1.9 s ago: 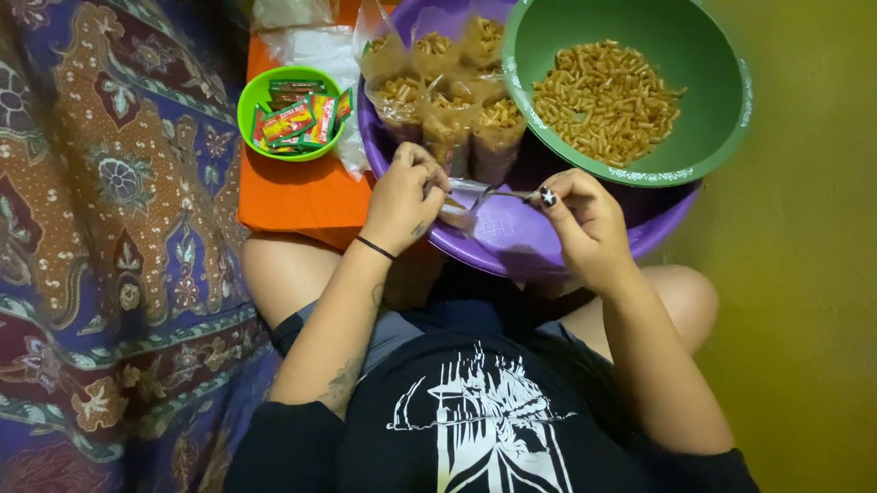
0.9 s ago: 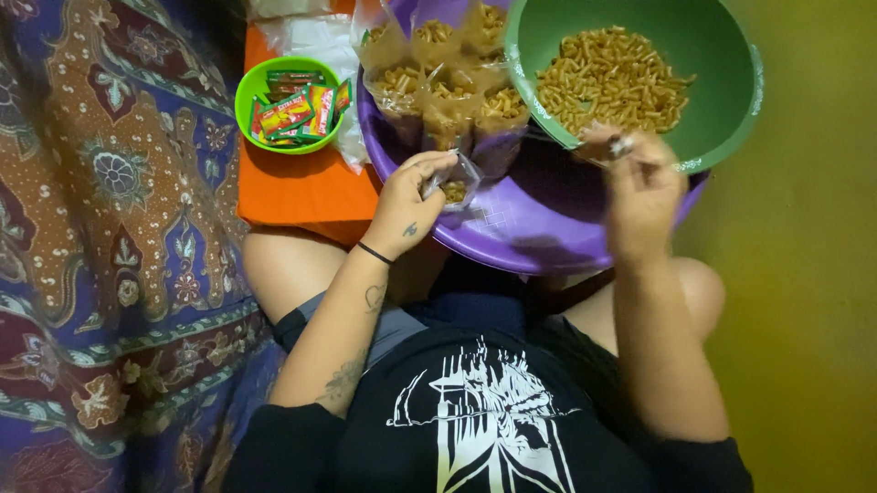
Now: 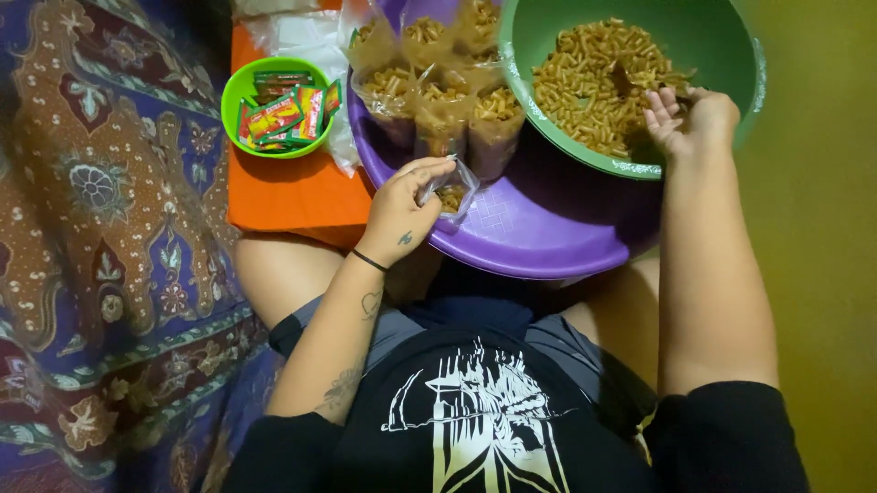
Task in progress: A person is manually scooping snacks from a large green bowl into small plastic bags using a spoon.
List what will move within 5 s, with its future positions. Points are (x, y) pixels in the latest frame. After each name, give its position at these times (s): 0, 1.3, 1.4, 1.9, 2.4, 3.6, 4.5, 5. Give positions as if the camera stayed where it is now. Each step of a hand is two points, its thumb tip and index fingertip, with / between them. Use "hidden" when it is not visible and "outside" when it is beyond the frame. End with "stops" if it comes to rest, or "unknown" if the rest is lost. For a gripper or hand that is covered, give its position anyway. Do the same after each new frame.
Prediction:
metal spoon: (647, 90) (669, 60) (649, 72) (506, 187) (501, 182) (490, 207) (493, 208) (499, 211)
small clear plastic snack bag: (452, 194) (450, 191) (451, 192) (452, 197) (453, 191) (459, 202) stops
left hand: (427, 203)/(451, 170) (427, 200)/(451, 168) (430, 199)/(451, 167) (433, 198)/(451, 168) (433, 199)/(454, 169) (444, 198)/(441, 195) (446, 211)/(458, 210) (441, 199)/(443, 192)
right hand: (698, 95)/(682, 87) (704, 77)/(705, 76) (692, 94)/(687, 96) (558, 198)/(544, 199) (536, 209)/(521, 206) (516, 223)/(515, 232) (528, 221)/(528, 233) (532, 225)/(534, 235)

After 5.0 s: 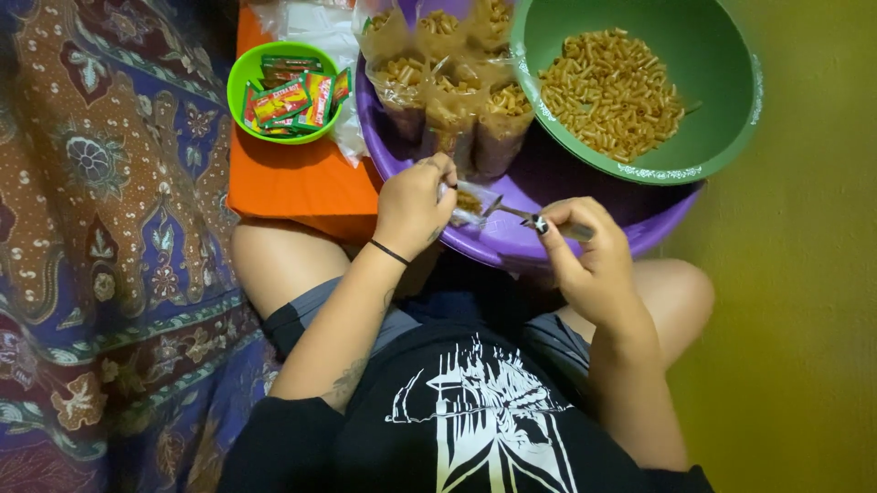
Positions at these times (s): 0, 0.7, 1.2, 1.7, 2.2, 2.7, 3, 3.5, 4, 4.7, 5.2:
metal spoon: (510, 210) (622, 135) (645, 105) (667, 102) (707, 87) (679, 64) (580, 143) (520, 168) (511, 201) (511, 192) (505, 199)
left hand: (448, 195)/(450, 188) (441, 196)/(464, 173) (439, 197)/(461, 176) (441, 196)/(461, 173) (439, 195)/(459, 172) (441, 197)/(460, 169) (448, 200)/(463, 171) (450, 198)/(462, 171) (443, 192)/(463, 178) (449, 205)/(474, 187) (453, 195)/(468, 173)
right hand: (542, 224)/(542, 234) (714, 134)/(686, 129) (690, 109)/(671, 102) (705, 115)/(691, 106) (726, 104)/(732, 96) (700, 98)/(715, 98) (639, 157)/(642, 155) (547, 212)/(532, 194) (550, 216)/(549, 228) (545, 202)/(541, 211) (537, 209)/(532, 222)

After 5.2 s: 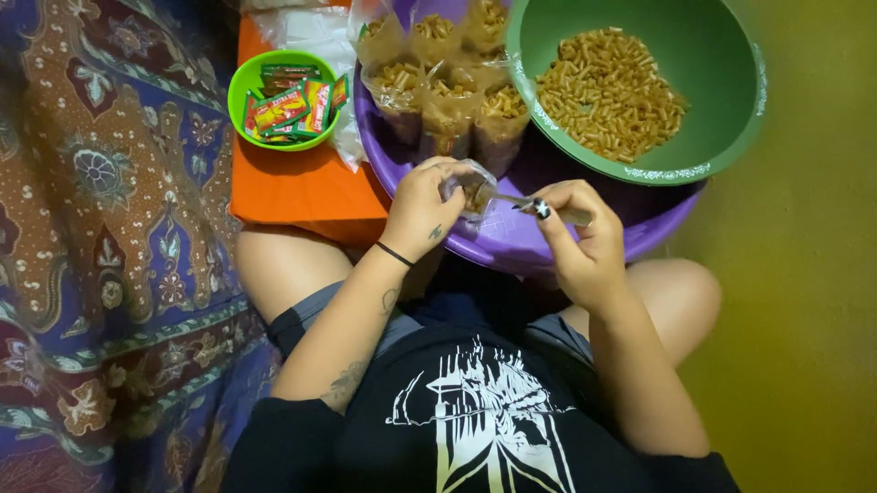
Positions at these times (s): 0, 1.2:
metal spoon: (507, 199) (659, 94)
right hand: (539, 208)/(534, 220) (733, 104)/(706, 96)

